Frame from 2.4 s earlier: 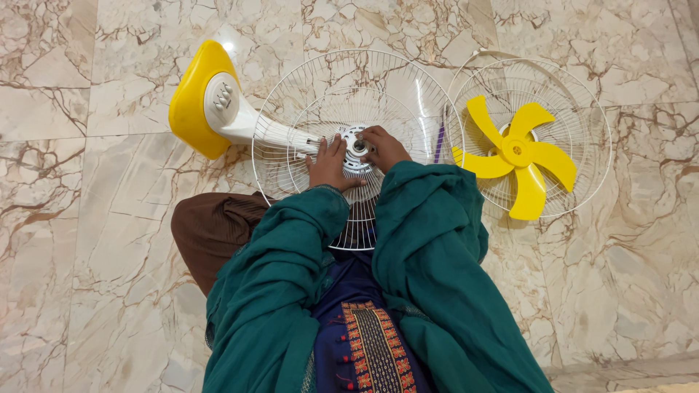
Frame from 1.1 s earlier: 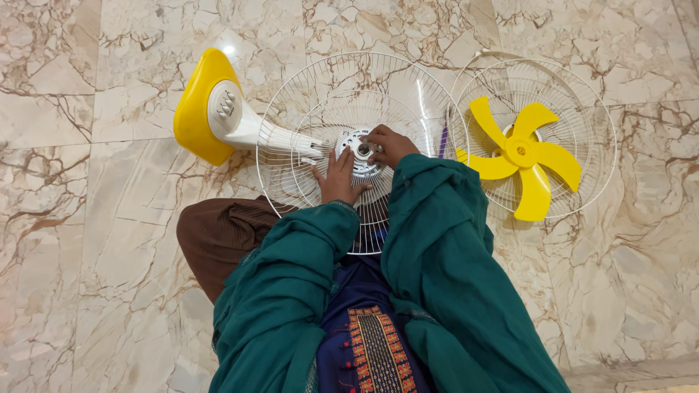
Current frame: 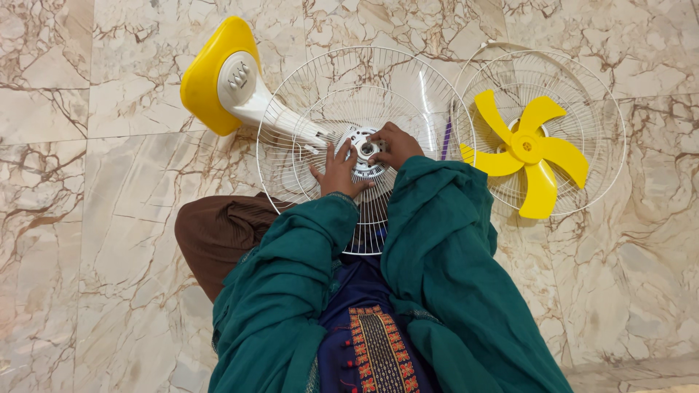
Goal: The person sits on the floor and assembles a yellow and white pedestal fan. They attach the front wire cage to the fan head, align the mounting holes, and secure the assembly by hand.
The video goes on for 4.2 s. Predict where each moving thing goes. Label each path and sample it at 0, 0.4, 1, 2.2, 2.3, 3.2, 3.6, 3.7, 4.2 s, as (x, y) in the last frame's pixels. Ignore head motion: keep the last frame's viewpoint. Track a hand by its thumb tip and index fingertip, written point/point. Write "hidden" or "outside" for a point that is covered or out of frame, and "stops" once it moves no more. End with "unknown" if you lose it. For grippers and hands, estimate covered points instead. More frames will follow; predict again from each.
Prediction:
left hand: (373, 188)/(355, 151) (373, 188)/(353, 147) (373, 187)/(355, 145) (372, 190)/(357, 141) (373, 189)/(357, 142) (375, 186)/(348, 142) (375, 185)/(351, 139) (374, 185)/(357, 137) (374, 185)/(365, 138)
right hand: (372, 161)/(371, 140) (371, 162)/(372, 140) (368, 163)/(373, 141) (362, 165)/(375, 147) (362, 165)/(375, 147) (362, 161)/(367, 130) (364, 165)/(360, 136) (365, 163)/(360, 138) (364, 162)/(358, 144)

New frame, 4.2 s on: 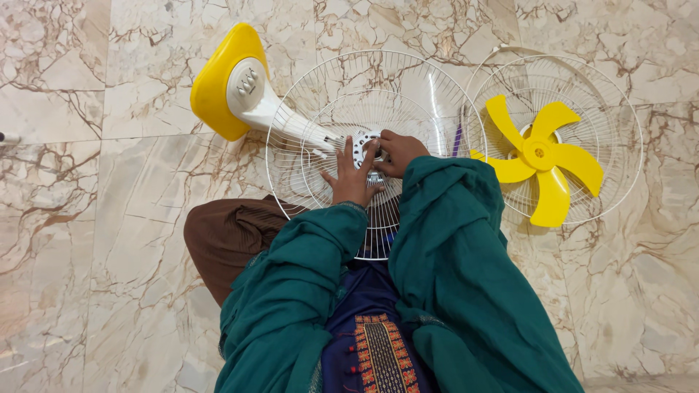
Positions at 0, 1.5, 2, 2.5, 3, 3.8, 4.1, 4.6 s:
right hand: (374, 167)/(368, 148) (371, 166)/(367, 148) (371, 163)/(369, 149) (371, 162)/(370, 147) (369, 160)/(372, 144) (363, 160)/(376, 145) stops

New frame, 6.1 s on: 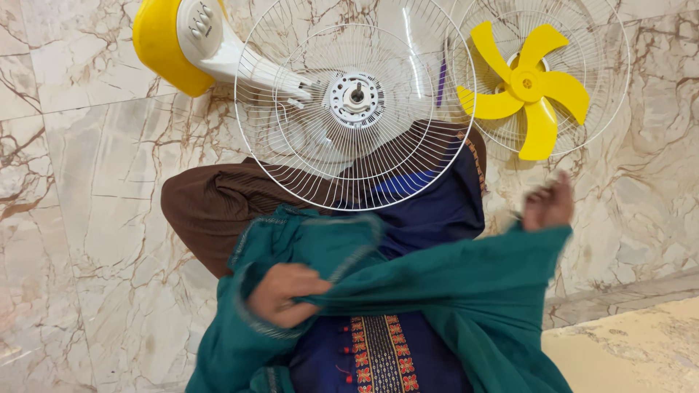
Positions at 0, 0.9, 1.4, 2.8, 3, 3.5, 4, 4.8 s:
yellow and white fan body: (227, 57) (224, 59) (220, 71) (229, 92) (227, 92) (228, 88) stops
white wire fan cage: (355, 96) (353, 98) (350, 95) (362, 79) stops
white plastic lock nut: (357, 99) (357, 99) (354, 100) (365, 87) stops
left hand: (319, 306)/(329, 288) (349, 125)/(335, 94) (356, 117)/(352, 89) (263, 109)/(231, 82) (266, 123)/(240, 86) (265, 129)/(242, 91) stops
right hand: (561, 181)/(557, 179) (455, 140)/(480, 112) (458, 123)/(477, 89) (359, 106)/(358, 75) (359, 103)/(360, 74) (358, 103)/(363, 74) (359, 104)/(367, 74) (355, 106)/(371, 76)

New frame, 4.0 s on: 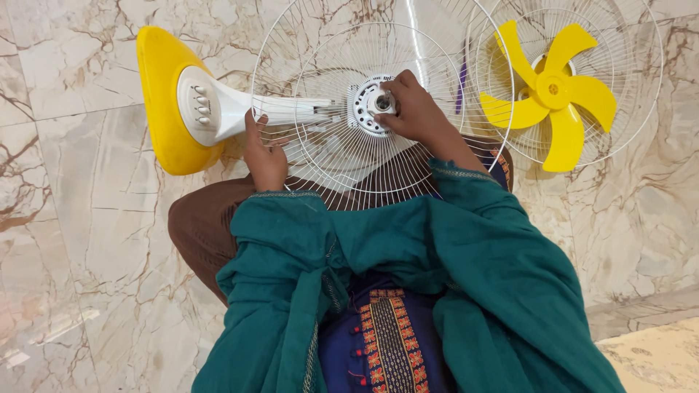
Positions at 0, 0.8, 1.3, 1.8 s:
left hand: (275, 147)/(250, 109) (273, 146)/(250, 108) (337, 153)/(325, 114) (366, 166)/(357, 125)

